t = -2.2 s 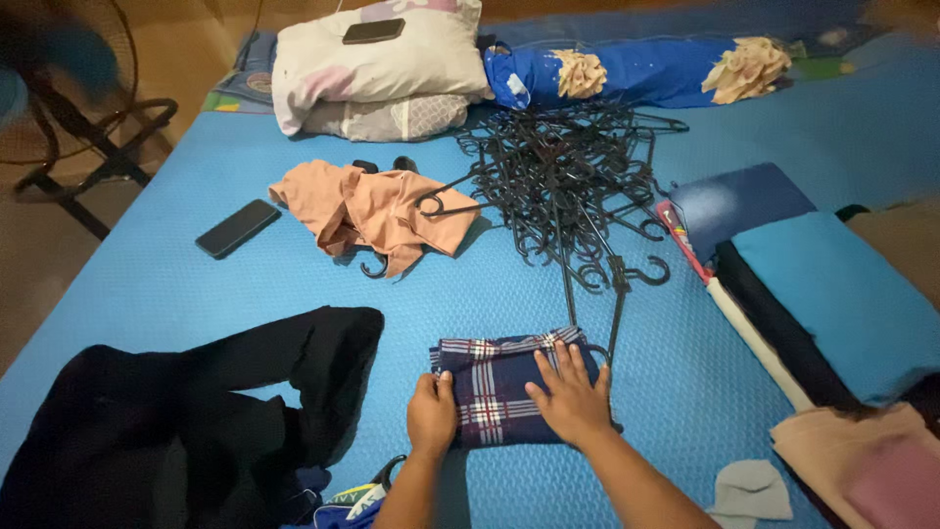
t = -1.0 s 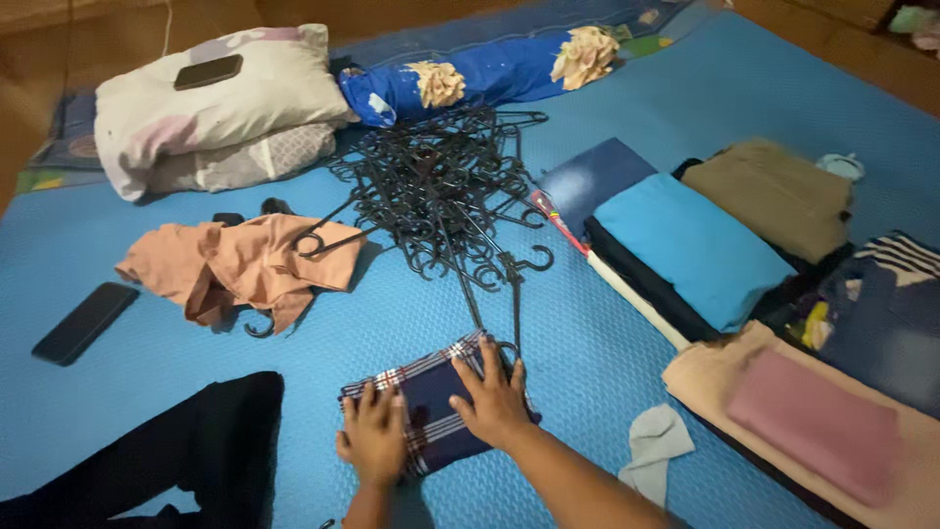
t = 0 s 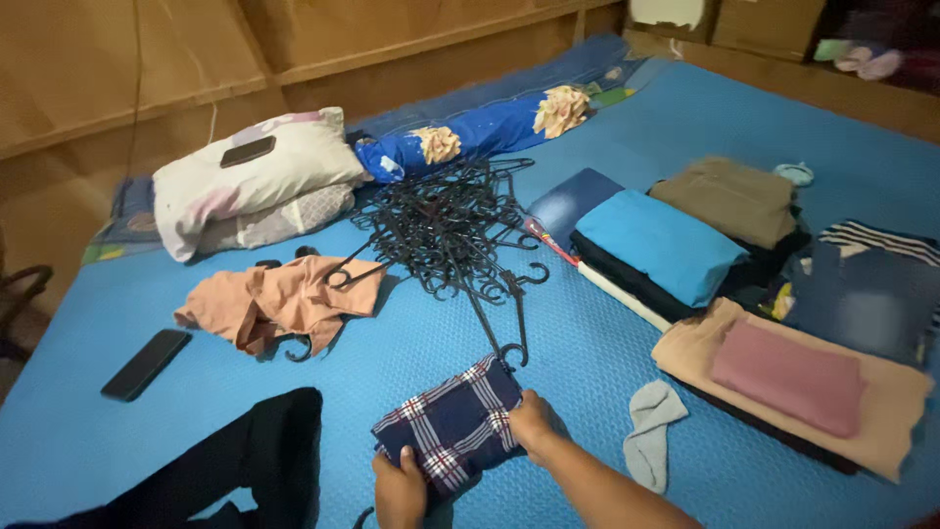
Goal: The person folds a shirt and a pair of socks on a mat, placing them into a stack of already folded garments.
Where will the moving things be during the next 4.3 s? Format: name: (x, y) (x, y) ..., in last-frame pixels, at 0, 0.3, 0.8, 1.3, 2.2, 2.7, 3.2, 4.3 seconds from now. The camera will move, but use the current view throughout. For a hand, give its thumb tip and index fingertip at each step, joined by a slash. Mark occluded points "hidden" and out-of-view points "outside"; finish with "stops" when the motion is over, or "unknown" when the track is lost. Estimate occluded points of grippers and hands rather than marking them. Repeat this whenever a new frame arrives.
navy plaid folded garment: (452, 426) (452, 432) (464, 421) (622, 264) (742, 186) (717, 195) stops
left hand: (405, 445)/(383, 447) (413, 450)/(390, 455) (422, 420)/(399, 416) (568, 268)/(563, 244) (706, 201)/(700, 180) (676, 198)/(670, 178) (493, 253)/(478, 221) (261, 474)/(223, 447)
right hand: (516, 406)/(519, 400) (488, 396)/(514, 410) (514, 383)/(528, 380) (699, 244)/(705, 234) (767, 221)/(789, 207) (712, 209)/(728, 185) (546, 263)/(546, 228) (318, 460)/(306, 413)

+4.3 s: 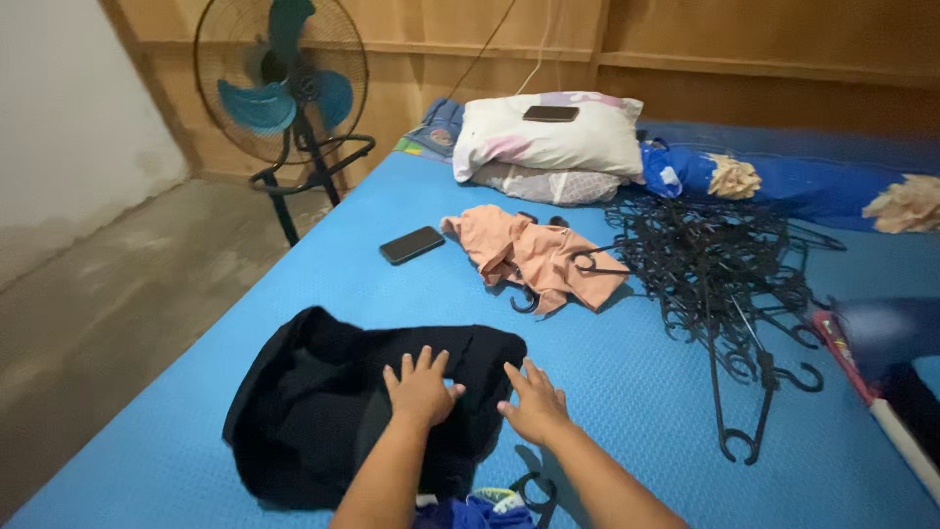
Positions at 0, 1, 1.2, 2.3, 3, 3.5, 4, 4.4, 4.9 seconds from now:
peach shirt: (536, 257) (536, 257) (536, 257) (542, 278) (574, 299) (630, 419) (630, 422) (617, 414) (610, 385)
black plastic hanger: (524, 298) (524, 298) (524, 298) (529, 319) (619, 283) (703, 432) (693, 430) (688, 453) outside
left hand: (460, 390)/(443, 351) (512, 403)/(500, 342) (514, 399)/(501, 341) (513, 385)/(480, 321) (544, 322)/(507, 285) (602, 355)/(584, 354) (606, 414)/(574, 377) (575, 428)/(574, 423) (568, 423)/(561, 385)
right hand: (500, 410)/(507, 366) (527, 369)/(513, 302) (528, 362)/(523, 308) (523, 359)/(537, 357) (644, 301)/(636, 315) (738, 354)/(738, 355) (605, 468)/(616, 485) (650, 468)/(653, 438) (656, 476)/(646, 460)

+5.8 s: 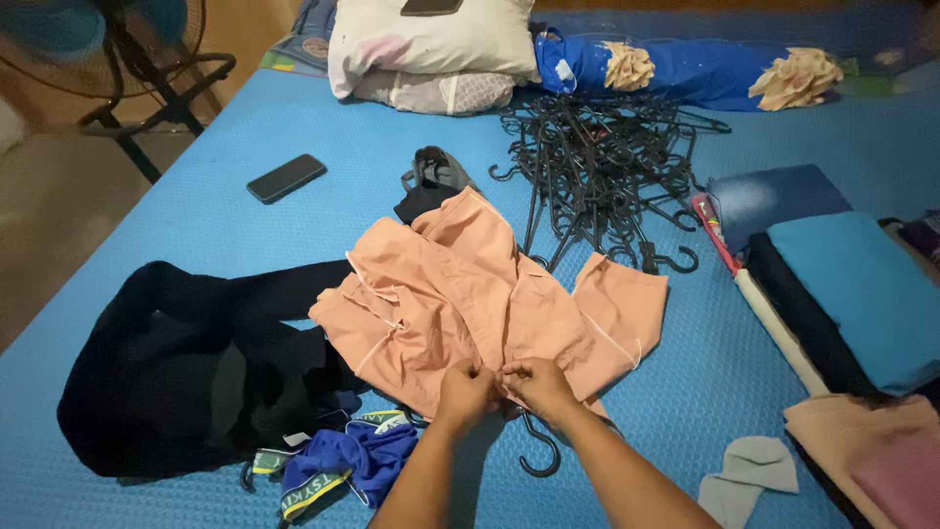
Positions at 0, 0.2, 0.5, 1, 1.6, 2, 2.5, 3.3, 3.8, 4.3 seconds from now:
peach shirt: (482, 309) (483, 309) (483, 310) (482, 310) (482, 310) (481, 311) (481, 310) (479, 317) (490, 320) (499, 328)
black plastic hanger: (535, 433) (535, 433) (535, 433) (535, 433) (535, 433) (535, 433) (535, 433) (544, 382) (532, 391) (508, 239)
left hand: (492, 371)/(494, 379) (495, 373)/(485, 373) (497, 381)/(491, 385) (496, 375)/(494, 378) (493, 381)/(491, 376) (494, 383)/(493, 373) (488, 379)/(482, 366) (547, 406)/(541, 384) (515, 412)/(515, 392) (496, 291)/(503, 265)
right hand: (506, 380)/(502, 375) (504, 382)/(500, 380) (503, 384)/(505, 382) (499, 377)/(505, 384) (498, 381)/(501, 388) (501, 381)/(506, 383) (502, 381)/(504, 376) (654, 377)/(659, 367) (687, 379)/(688, 376) (592, 325)/(612, 309)

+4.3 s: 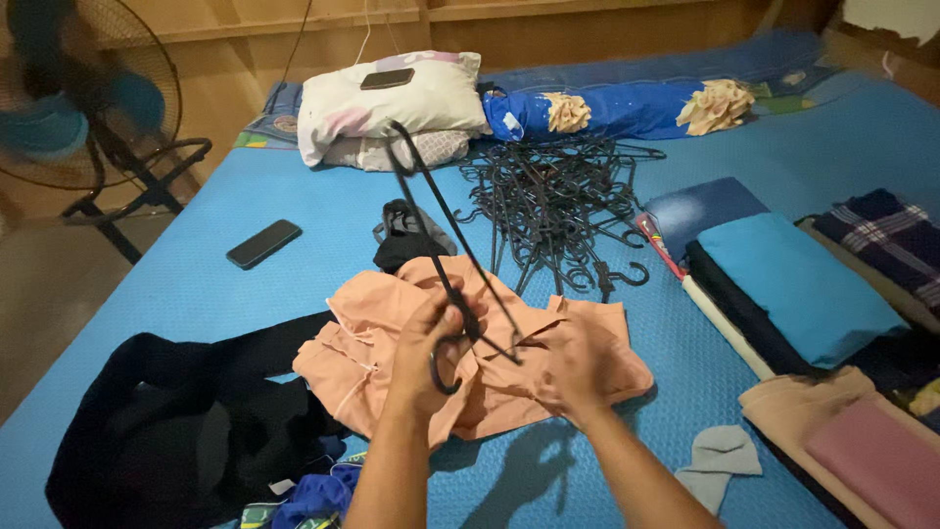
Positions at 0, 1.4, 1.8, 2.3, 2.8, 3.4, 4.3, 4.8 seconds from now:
peach shirt: (470, 353) (460, 357) (498, 382) (473, 359) (489, 254) (508, 372) (496, 379) (490, 399)
black plastic hanger: (455, 264) (455, 214) hidden hidden hidden hidden hidden hidden
left hand: (452, 311)/(458, 289) (462, 422)/(446, 387) (517, 381)/(477, 318) (421, 252)/(408, 251) (344, 255)/(255, 259) (485, 305)/(492, 287) (511, 332)/(508, 346) (449, 309)/(473, 310)
right hand: (552, 338)/(568, 322) (574, 380)/(608, 359) (553, 287)/(532, 259) (545, 373)/(574, 335) (568, 233)/(572, 200) (513, 314)/(530, 280) (573, 292)/(539, 286) (535, 322)/(553, 328)

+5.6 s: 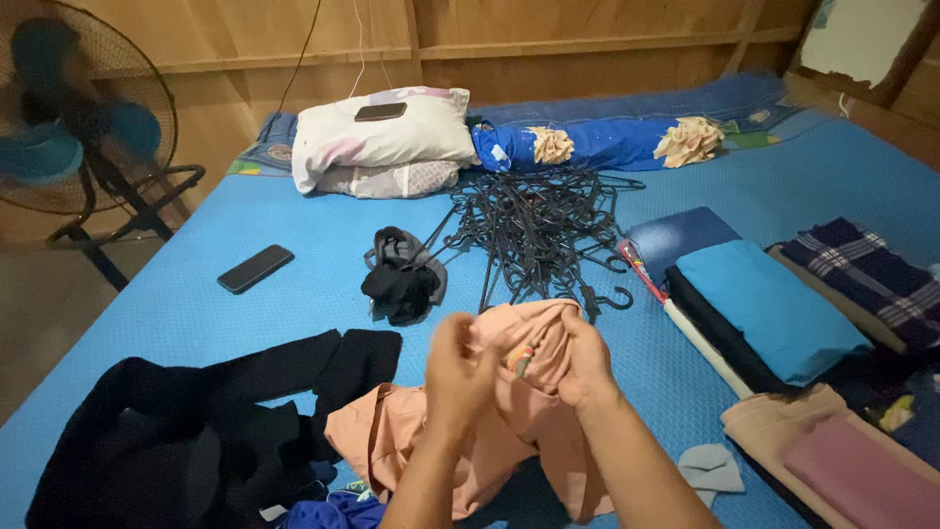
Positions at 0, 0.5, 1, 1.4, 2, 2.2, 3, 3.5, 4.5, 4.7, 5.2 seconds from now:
peach shirt: (492, 404) (474, 407) (489, 414) (495, 411) (497, 416) (496, 415) (500, 417) (516, 402) (531, 373) (528, 371) (511, 394)
left hand: (496, 343)/(473, 330) (410, 321)/(436, 321) (471, 327)/(478, 355) (468, 321)/(474, 328) (471, 320)/(489, 328) (463, 322)/(487, 325) (498, 326)/(475, 333) (459, 361)/(429, 345) (511, 387)/(495, 353) (503, 370)/(501, 351) (453, 333)/(469, 333)
right hand: (568, 308)/(545, 310) (578, 335)/(575, 360) (534, 333)/(513, 334) (555, 316)/(520, 317) (557, 316)/(548, 320) (526, 340)/(535, 325) (574, 301)/(565, 294) (621, 307)/(625, 297) (630, 298)/(606, 271) (632, 299)/(603, 274) (520, 348)/(522, 338)

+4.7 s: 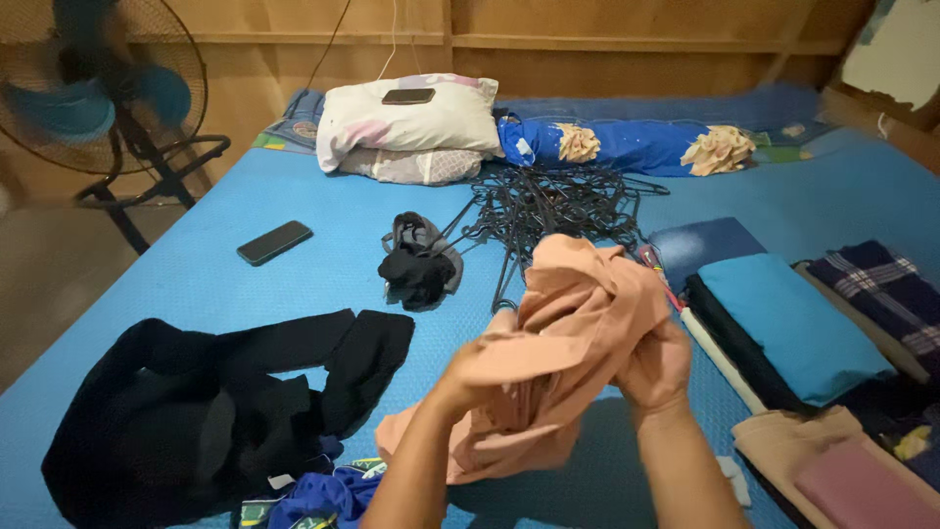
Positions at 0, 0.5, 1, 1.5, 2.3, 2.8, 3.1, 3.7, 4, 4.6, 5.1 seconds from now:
peach shirt: (540, 367) (522, 389) (516, 391) (537, 389) (530, 390) (531, 390) (530, 391) (536, 399) (533, 386) (532, 401) (534, 395)
left hand: (516, 364)/(515, 345) (469, 323)/(485, 324) (445, 315)/(467, 319) (526, 345)/(517, 319) (484, 314)/(497, 320) (499, 330)/(492, 337) (517, 318)/(513, 322) (500, 315)/(511, 308) (477, 310)/(480, 317) (513, 335)/(517, 322) (501, 328)/(508, 313)
right hand: (654, 303)/(626, 276) (534, 344)/(536, 334) (556, 342)/(535, 327) (594, 305)/(573, 299) (517, 357)/(522, 345) (588, 288)/(554, 297) (579, 299)/(561, 291) (534, 338)/(538, 326) (589, 313)/(597, 305) (563, 328)/(560, 311) (606, 290)/(578, 293)

